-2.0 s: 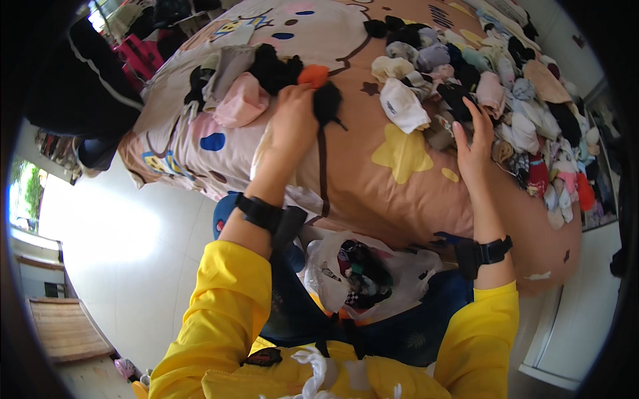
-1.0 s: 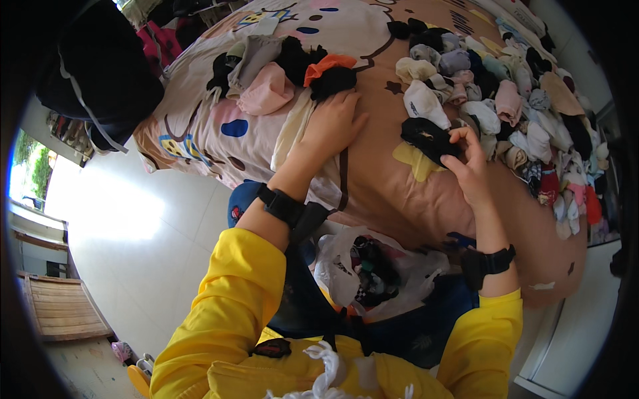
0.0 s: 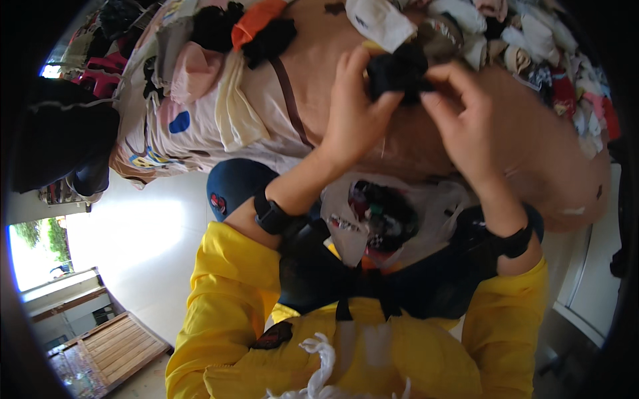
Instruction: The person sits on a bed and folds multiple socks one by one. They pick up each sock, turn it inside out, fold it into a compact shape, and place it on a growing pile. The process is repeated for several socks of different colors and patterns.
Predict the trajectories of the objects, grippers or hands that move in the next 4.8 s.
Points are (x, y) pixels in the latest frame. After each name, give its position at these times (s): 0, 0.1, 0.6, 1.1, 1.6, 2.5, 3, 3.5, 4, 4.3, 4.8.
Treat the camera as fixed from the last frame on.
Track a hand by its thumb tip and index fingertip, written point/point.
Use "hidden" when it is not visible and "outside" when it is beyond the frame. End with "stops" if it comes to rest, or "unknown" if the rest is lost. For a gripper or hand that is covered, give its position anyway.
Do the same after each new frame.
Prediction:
black sock with yellow cartoon patch: (397, 76) (410, 73) (406, 101) (460, 66) (444, 87) (440, 77) (445, 127) (443, 124) (461, 129) (484, 128) (446, 156)
black sock with yellow cartoon patch: hidden hidden hidden (364, 58) (343, 47) (343, 47) (364, 59) (395, 57) (421, 78) (442, 89) (386, 163)
left hand: (388, 89)/(379, 59) (389, 84)/(383, 55) (383, 73)/(407, 78) (356, 66)/(356, 50) (418, 125)/(400, 58) (368, 54)/(377, 65) (355, 65)/(327, 41) (365, 74)/(363, 54) (375, 96)/(389, 93) (380, 124)/(392, 128) (407, 133)/(409, 85)
right hand: (420, 91)/(424, 81) (454, 74)/(441, 67) (441, 67)/(426, 59) (519, 49)/(503, 40) (489, 73)/(479, 39) (499, 53)/(479, 49) (449, 73)/(451, 82) (468, 42)/(451, 46) (494, 64)/(477, 67) (512, 63)/(498, 62) (417, 98)/(403, 85)

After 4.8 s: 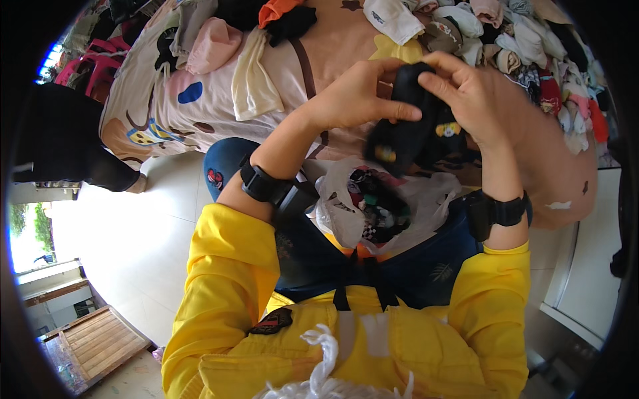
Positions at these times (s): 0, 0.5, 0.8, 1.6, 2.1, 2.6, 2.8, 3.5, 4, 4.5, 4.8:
black sock with yellow cartoon patch: (444, 140) (435, 135) (439, 129) (448, 131) (403, 67) (385, 57) (389, 63) (396, 202) (383, 222) hidden hidden
black sock with yellow cartoon patch: (401, 125) (392, 65) (404, 55) (325, 49) (288, 62) (288, 62) (288, 62) (343, 53) (373, 126) (371, 151) (381, 213)
left hand: (413, 112)/(414, 74) (346, 35)/(345, 40) (353, 42)/(349, 42) (292, 24)/(273, 15) (384, 69)/(377, 51) (318, 28)/(318, 20) (248, 20)/(243, 17) (343, 62)/(334, 52) (375, 164)/(367, 153) (380, 120)/(368, 131) (385, 93)/(383, 109)
right hand: (423, 82)/(410, 71) (429, 75)/(423, 73) (449, 66)/(441, 62) (444, 95)/(449, 86) (457, 55)/(448, 38) (454, 55)/(446, 61) (467, 67)/(459, 75) (441, 192)/(437, 178) (427, 149)/(428, 149) (377, 172)/(390, 171) (411, 132)/(411, 130)

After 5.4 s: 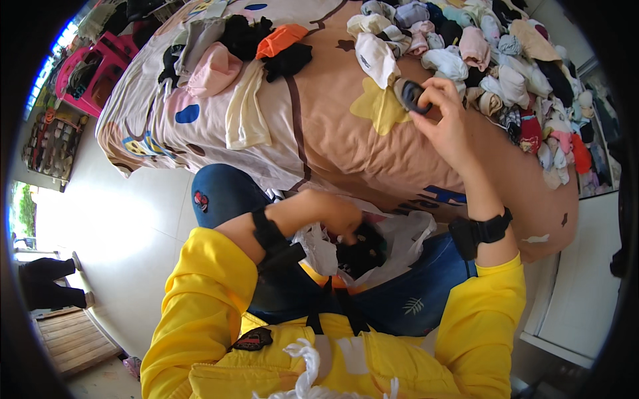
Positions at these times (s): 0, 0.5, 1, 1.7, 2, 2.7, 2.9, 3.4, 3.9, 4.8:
brown patterned sock: (411, 96) (375, 118) (380, 117) (376, 175) (369, 132) (341, 101) (334, 88) stops
blue-gray sock: (411, 96) (376, 131) (395, 131) (413, 138) (438, 120) (465, 99) (462, 103) (469, 129) (461, 117) (442, 203)
left hand: (350, 248)/(343, 233) (387, 140)/(372, 96) (378, 127)/(374, 98) (401, 160)/(402, 132) (377, 126)/(382, 110) (310, 89)/(327, 69) (364, 100)/(381, 76) (415, 114)/(411, 79) (388, 93)/(381, 87) (332, 74)/(324, 62)
right hand: (417, 113)/(424, 104) (391, 135)/(400, 115) (417, 114)/(407, 117) (426, 102)/(435, 115) (478, 90)/(468, 90) (524, 101)/(519, 87) (520, 105)/(516, 86) (521, 123)/(514, 105) (546, 141)/(543, 136) (495, 210)/(497, 220)

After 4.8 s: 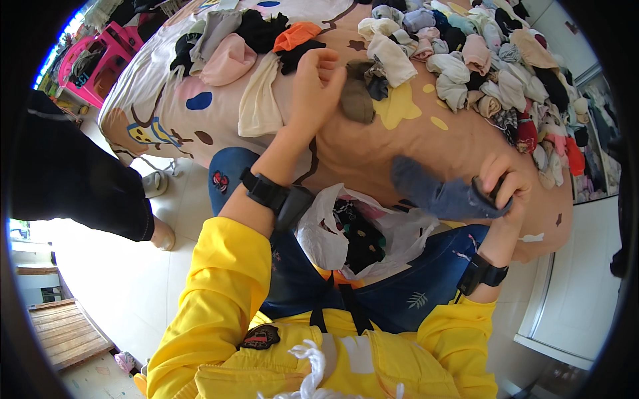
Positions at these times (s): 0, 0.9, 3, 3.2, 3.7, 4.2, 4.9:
brown patterned sock: (360, 91) (387, 187) hidden hidden hidden hidden hidden
blue-gray sock: (446, 194) (407, 226) hidden hidden hidden hidden hidden
white plastic bag: (363, 233) (363, 233) (353, 243) (359, 235) (360, 236) (362, 234) (363, 230)
left hand: (345, 71)/(338, 59) (391, 174)/(396, 184) (343, 232)/(334, 226) (352, 251)/(343, 252) (325, 241)/(333, 222) (344, 240)/(360, 212) (390, 88)/(381, 60)
right hand: (495, 199)/(497, 210) (429, 206)/(418, 207) (344, 250)/(339, 240) (359, 198)/(362, 197) (355, 257)/(359, 230) (367, 212)/(364, 198) (394, 78)/(395, 74)

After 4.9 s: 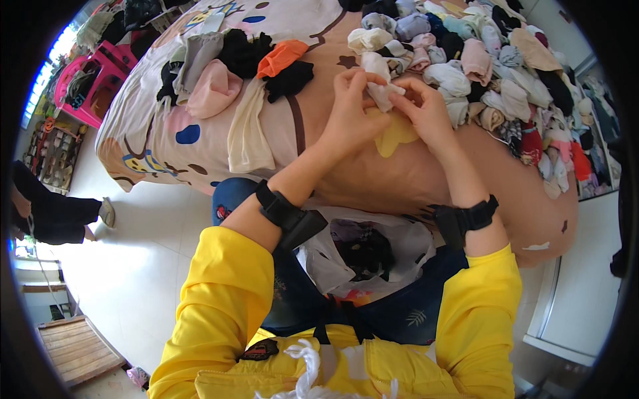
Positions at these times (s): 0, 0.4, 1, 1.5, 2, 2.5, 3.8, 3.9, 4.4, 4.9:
white and cream sock bundle with logo: (380, 83) (392, 88) (389, 99) (381, 106) (387, 112) (212, 36) (233, 61) stops
cream no-show liner sock: (533, 88) (533, 88) (533, 88) (533, 88) (533, 88) (533, 88) (531, 83) (531, 83) (418, 106) (194, 68)
left hand: (384, 107)/(374, 77) (384, 110)/(379, 95) (362, 88)/(370, 88) (380, 123)/(381, 91) (373, 115)/(392, 99) (240, 61)/(237, 63) (359, 108)/(355, 98) (359, 109)/(355, 99) (375, 107)/(385, 100) (230, 55)/(226, 55)
right hand: (389, 97)/(390, 91) (393, 107)/(393, 100) (416, 91)/(410, 92) (389, 108)/(391, 101) (418, 95)/(411, 94) (376, 167)/(360, 154) (515, 75)/(527, 73) (520, 70)/(527, 68) (449, 87)/(430, 98) (407, 116)/(399, 127)

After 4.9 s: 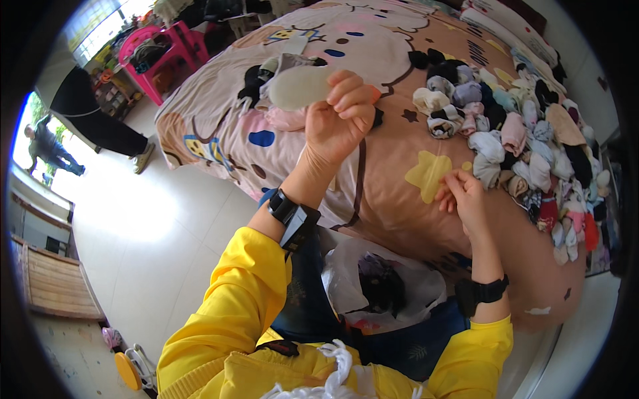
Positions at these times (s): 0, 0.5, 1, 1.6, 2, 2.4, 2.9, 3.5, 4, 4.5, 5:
cream no-show liner sock: (302, 86) (178, 46) (184, 49) (414, 255) (374, 301) stops
rolled pink sock bundle: (513, 133) (513, 133) (513, 133) (513, 133) (513, 133) (513, 133) (512, 131) (457, 171) (458, 184) (454, 191) (454, 181)
left hand: (333, 86)/(329, 85) (191, 61)/(196, 57) (169, 78)/(173, 75) (389, 250)/(391, 241) (393, 270)/(400, 263) (437, 192)/(437, 187) (439, 204)/(439, 198) (436, 170)/(434, 155) (447, 173)/(457, 167) (441, 187)/(459, 180) (432, 171)/(436, 161)
right hand: (448, 173)/(441, 181) (438, 181)/(435, 186) (443, 183)/(439, 188) (444, 194)/(439, 194) (435, 202)/(433, 204) (446, 199)/(444, 199) (510, 138)/(512, 135) (473, 179)/(467, 169) (482, 171)/(469, 162) (484, 170)/(473, 166) (498, 174)/(487, 169)

